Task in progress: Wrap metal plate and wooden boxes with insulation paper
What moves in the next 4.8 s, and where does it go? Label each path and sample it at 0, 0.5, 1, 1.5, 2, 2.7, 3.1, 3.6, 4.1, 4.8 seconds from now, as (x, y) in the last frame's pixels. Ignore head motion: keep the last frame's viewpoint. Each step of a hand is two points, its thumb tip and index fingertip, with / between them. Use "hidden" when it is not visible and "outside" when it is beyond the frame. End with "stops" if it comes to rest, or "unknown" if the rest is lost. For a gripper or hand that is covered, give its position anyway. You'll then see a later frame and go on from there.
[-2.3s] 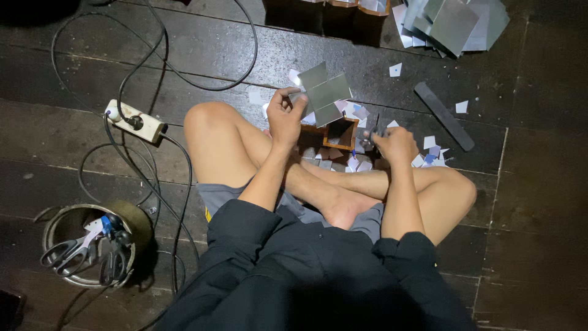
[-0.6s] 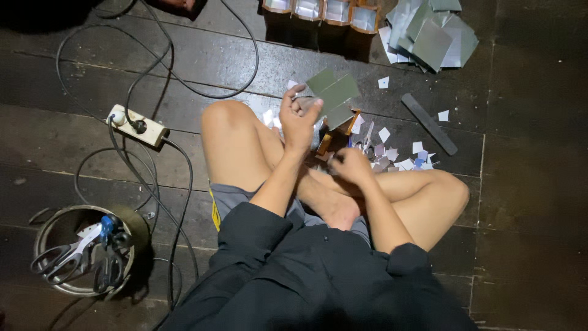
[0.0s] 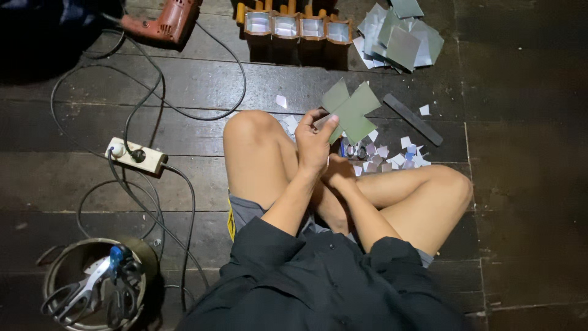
cross-shaped metal plate: (348, 110) (344, 103) (341, 99) (345, 100) (343, 107) (344, 107) (344, 108) (339, 109) (342, 117) (347, 112)
left hand: (335, 117)/(327, 112) (330, 107)/(323, 104) (330, 103)/(328, 100) (334, 108)/(327, 104) (333, 108)/(326, 106) (334, 107)/(329, 107) (339, 109)/(333, 110) (333, 112)/(328, 113) (342, 117)/(332, 101) (341, 112)/(333, 105)
right hand: (321, 173)/(330, 165) (375, 143)/(391, 133) (345, 107)/(356, 102) (357, 101)/(379, 84) (353, 106)/(363, 104) (350, 105)/(357, 103) (349, 110)/(356, 106) (348, 112)/(351, 108) (351, 116)/(356, 100) (351, 112)/(360, 103)

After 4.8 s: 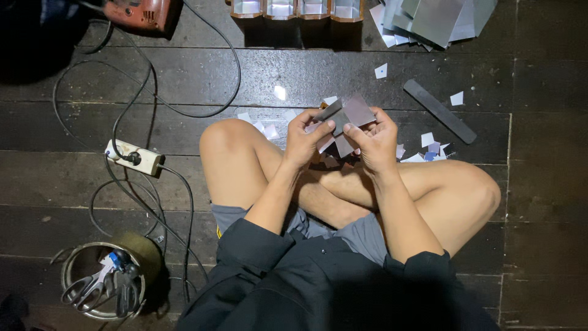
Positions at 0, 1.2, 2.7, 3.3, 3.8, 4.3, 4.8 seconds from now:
left hand: (335, 122)/(327, 112) (335, 125)/(327, 120) (332, 123)/(322, 115) (331, 124)/(322, 116) (327, 127)/(324, 115) (332, 126)/(323, 122) (331, 128)/(322, 123)
right hand: (344, 125)/(356, 113) (345, 126)/(346, 124) (341, 127)/(352, 125) (342, 126)/(343, 125) (341, 128)/(355, 105) (340, 130)/(349, 122) (340, 130)/(348, 123)

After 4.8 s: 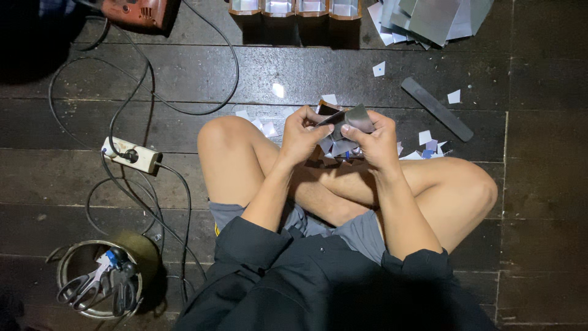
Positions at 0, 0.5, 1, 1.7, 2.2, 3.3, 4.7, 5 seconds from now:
cross-shaped metal plate: (342, 126) (342, 124) (341, 125) (350, 120) (365, 116) (362, 119) (351, 108) (347, 117)
brown wooden box: (327, 109) (327, 109) (327, 109) (327, 109) (335, 120) (333, 112) stops
left hand: (330, 125)/(320, 120) (336, 127)/(326, 123) (337, 124)/(331, 118) (336, 123)/(341, 113) (330, 143)/(337, 111) (330, 125)/(330, 124) (333, 110)/(338, 108) (332, 125)/(344, 109)
right hand: (339, 126)/(347, 119) (345, 126)/(350, 121) (351, 126)/(351, 121) (363, 128)/(366, 113) (383, 122)/(381, 107) (377, 113)/(382, 109) (359, 110)/(354, 130) (365, 123)/(367, 101)

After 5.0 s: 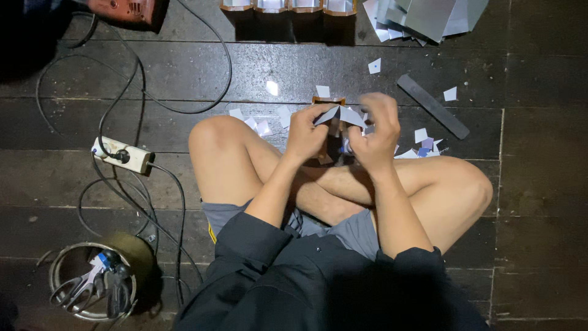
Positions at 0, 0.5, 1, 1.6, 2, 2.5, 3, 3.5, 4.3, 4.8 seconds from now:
cross-shaped metal plate: (340, 116) (333, 123) (333, 128) (328, 132) (323, 134) (326, 133) (328, 129) (328, 126) (327, 124) (328, 119)
left hand: (325, 125)/(337, 108) (330, 115)/(340, 107) (328, 117)/(338, 112) (330, 126)/(331, 118) (326, 127)/(326, 120) (318, 127)/(328, 120) (321, 121)/(329, 117) (325, 119)/(329, 115) (335, 121)/(327, 115) (314, 117)/(314, 109)
right hand: (358, 123)/(360, 101) (340, 124)/(340, 118) (343, 126)/(342, 119) (338, 132)/(335, 127) (333, 133)/(330, 129) (337, 133)/(334, 128) (336, 126)/(333, 124) (336, 126)/(333, 124) (335, 126)/(332, 127) (339, 128)/(360, 103)

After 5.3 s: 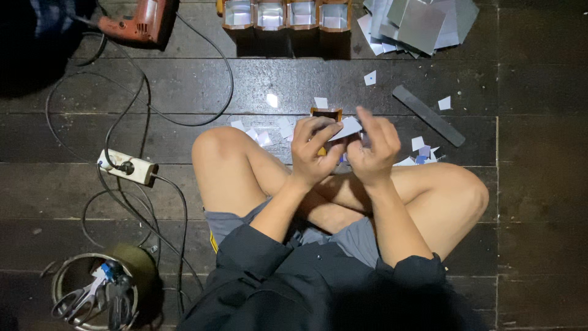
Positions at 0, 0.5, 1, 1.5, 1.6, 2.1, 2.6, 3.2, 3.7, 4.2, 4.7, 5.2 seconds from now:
cross-shaped metal plate: (345, 130) (341, 129) (334, 129) (330, 129) (331, 127) (332, 128) (328, 128) (325, 126) (329, 126) (328, 126) (328, 125) (327, 132)
left hand: (345, 139)/(342, 124) (341, 136)/(341, 121) (331, 128)/(334, 121) (327, 126)/(328, 121) (329, 128)/(329, 121) (328, 126)/(329, 121) (324, 125)/(326, 122) (323, 127)/(323, 123) (324, 126)/(325, 124) (321, 125)/(324, 124) (321, 125)/(323, 123) (310, 138)/(322, 122)
right hand: (358, 138)/(356, 111) (360, 134)/(349, 125) (350, 131)/(340, 126) (345, 133)/(335, 127) (346, 130)/(336, 124) (344, 129)/(335, 124) (339, 129)/(331, 124) (338, 126)/(329, 122) (339, 127)/(332, 121) (339, 127)/(332, 121) (341, 126)/(332, 121) (340, 133)/(332, 129)

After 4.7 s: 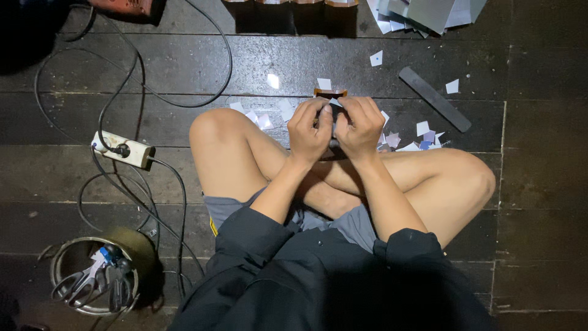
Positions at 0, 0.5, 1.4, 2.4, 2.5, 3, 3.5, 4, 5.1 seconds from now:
cross-shaped metal plate: (334, 106) (332, 112) (334, 121) (332, 118) (334, 117) (331, 117) (332, 113) (333, 113) (344, 115)
left hand: (326, 105)/(328, 104) (315, 118)/(328, 102) (326, 118)/(335, 110) (321, 114)/(332, 108) (323, 114)/(335, 106) (320, 113)/(332, 108) (324, 110)/(333, 104) (321, 110)/(332, 106) (342, 115)/(343, 108)
right hand: (347, 106)/(338, 101) (346, 114)/(338, 109) (342, 120)/(336, 112) (334, 115)/(332, 113) (336, 118)/(336, 114) (330, 119)/(331, 118) (334, 117)/(337, 118) (337, 117)/(335, 122) (356, 121)/(350, 112)

